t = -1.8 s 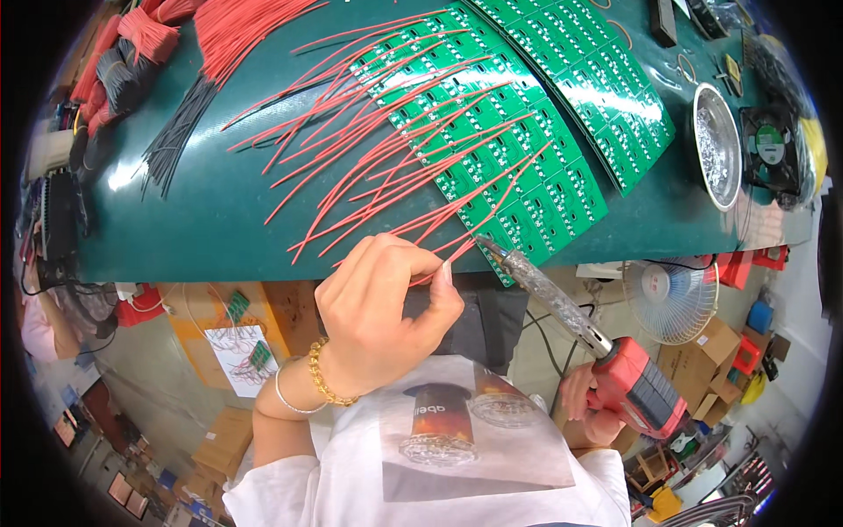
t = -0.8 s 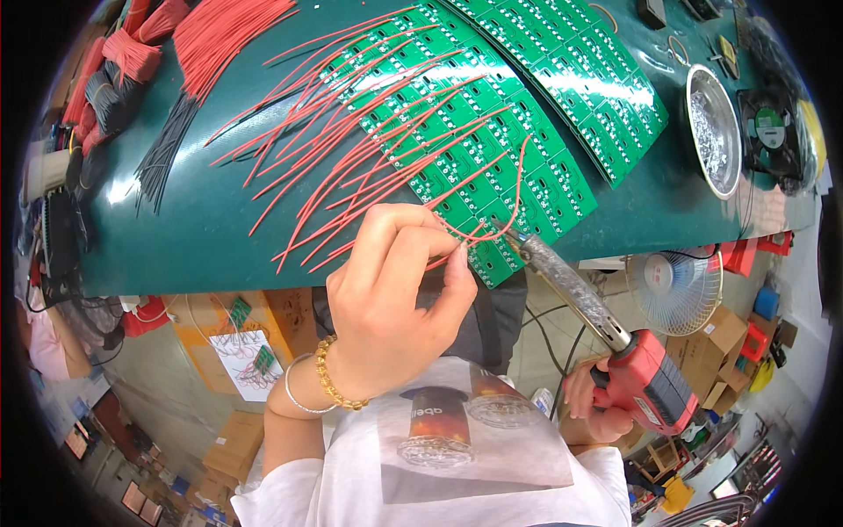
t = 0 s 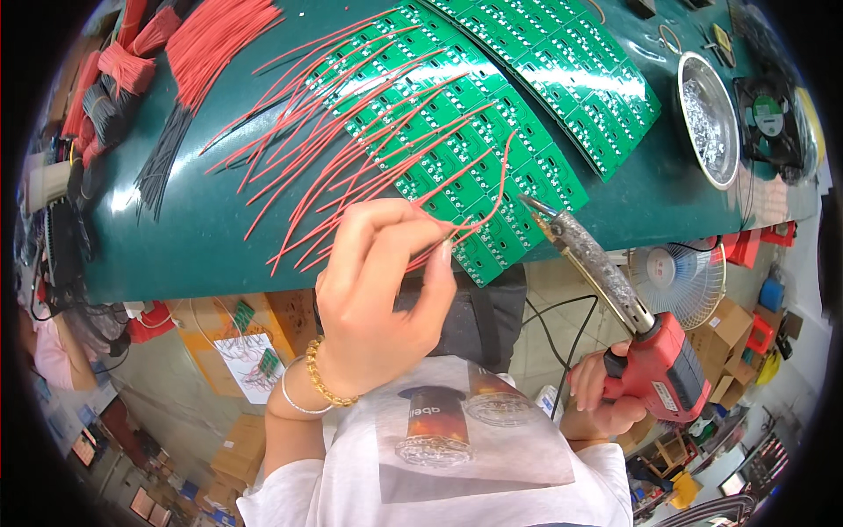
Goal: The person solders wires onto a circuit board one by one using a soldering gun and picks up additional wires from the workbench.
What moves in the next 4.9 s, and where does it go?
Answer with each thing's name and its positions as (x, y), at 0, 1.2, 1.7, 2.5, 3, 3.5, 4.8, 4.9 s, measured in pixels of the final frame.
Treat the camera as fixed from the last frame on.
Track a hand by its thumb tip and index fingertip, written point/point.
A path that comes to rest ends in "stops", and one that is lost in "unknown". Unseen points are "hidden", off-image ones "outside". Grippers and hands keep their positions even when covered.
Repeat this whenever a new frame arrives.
red soldering gun: (645, 335) (647, 321) (671, 299) (669, 309) (645, 328) (650, 326) (660, 312) (661, 312)
red wire: (435, 250) (436, 239) (387, 272) (387, 272) hidden hidden hidden hidden
small bunch of red wires: hidden hidden hidden (292, 81) (469, 208) (468, 210) (482, 201) (481, 201)
left hand: (435, 248)/(434, 241) (453, 227)/(447, 221) (241, 43)/(241, 28) (315, 68)/(309, 70) (483, 200)/(472, 209) (480, 198)/(468, 206) (500, 184)/(489, 191) (500, 182)/(489, 189)
right hand: (640, 425)/(610, 332) (648, 417)/(616, 321) (657, 384)/(639, 310) (652, 385)/(633, 313) (642, 433)/(624, 338) (641, 415)/(613, 327) (659, 401)/(628, 313) (657, 401)/(624, 313)

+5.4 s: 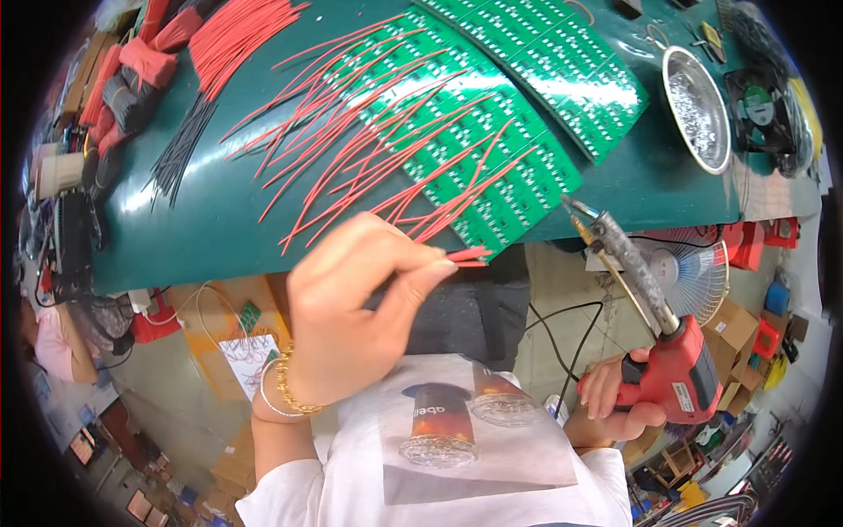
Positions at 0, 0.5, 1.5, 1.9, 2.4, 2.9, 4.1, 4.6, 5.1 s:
red soldering gun: (670, 335) (615, 363) (625, 356) (611, 359) (628, 348) (631, 344) (647, 332) (635, 327) (641, 333)
small bunch of red wires: (445, 260) (418, 278) (432, 269) (434, 270) (436, 268) (454, 247) (477, 236) (477, 230) (483, 235)
left hand: (428, 258)/(423, 263) (436, 264)/(425, 277) (453, 255)/(446, 262) (452, 257)/(444, 260) (451, 256)/(447, 261) (478, 232)/(469, 242) (477, 238)/(477, 232) (488, 212)/(493, 213) (492, 215)/(495, 219)
right hand: (668, 428)/(621, 355) (604, 447)/(579, 416) (616, 451)/(592, 361) (571, 415)/(579, 404) (628, 438)/(606, 342) (626, 442)/(600, 350) (646, 428)/(624, 329) (630, 408)/(607, 354) (633, 410)/(606, 361)

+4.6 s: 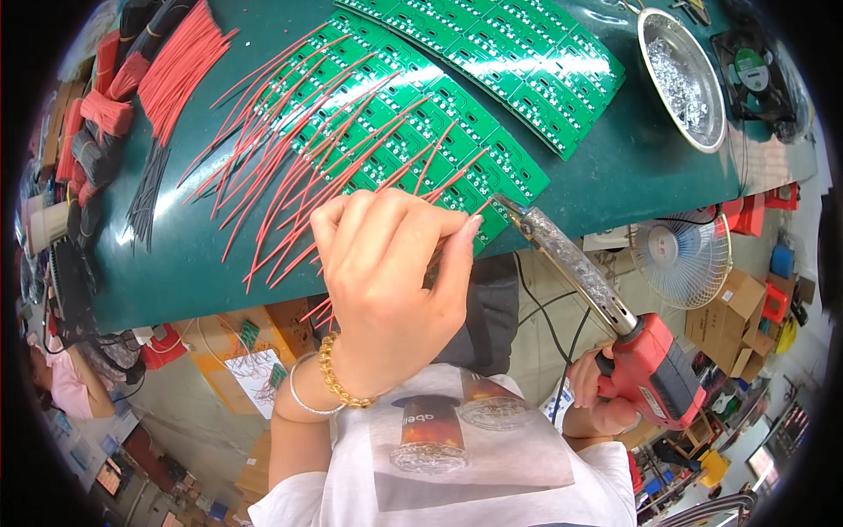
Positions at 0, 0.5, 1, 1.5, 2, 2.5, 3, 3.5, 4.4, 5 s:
red soldering gun: (631, 332) (638, 338) (670, 309) (657, 279) (656, 303) (635, 317) (651, 320) (681, 268) (660, 243) (664, 248)
small bunch of red wires: (437, 250) (446, 253) (400, 283) (349, 316) stops
red wire: hidden hidden hidden hidden (269, 124) (478, 216) (483, 214) (430, 282) stops
left hand: (454, 224)/(456, 228) (459, 227)/(460, 233) (402, 238)/(385, 229) (217, 58)/(216, 48) (281, 125)/(281, 117) (479, 212)/(477, 207) (484, 210)/(480, 203) (274, 199)/(248, 174) (135, 195)/(131, 189) (150, 194)/(150, 201)
right hand: (623, 422)/(602, 360) (627, 423)/(601, 366) (653, 409)/(629, 318) (649, 368)/(634, 297) (646, 394)/(624, 313) (643, 418)/(609, 324) (653, 420)/(625, 319) (676, 371)/(651, 287) (654, 344)/(635, 269) (656, 340)/(636, 270)

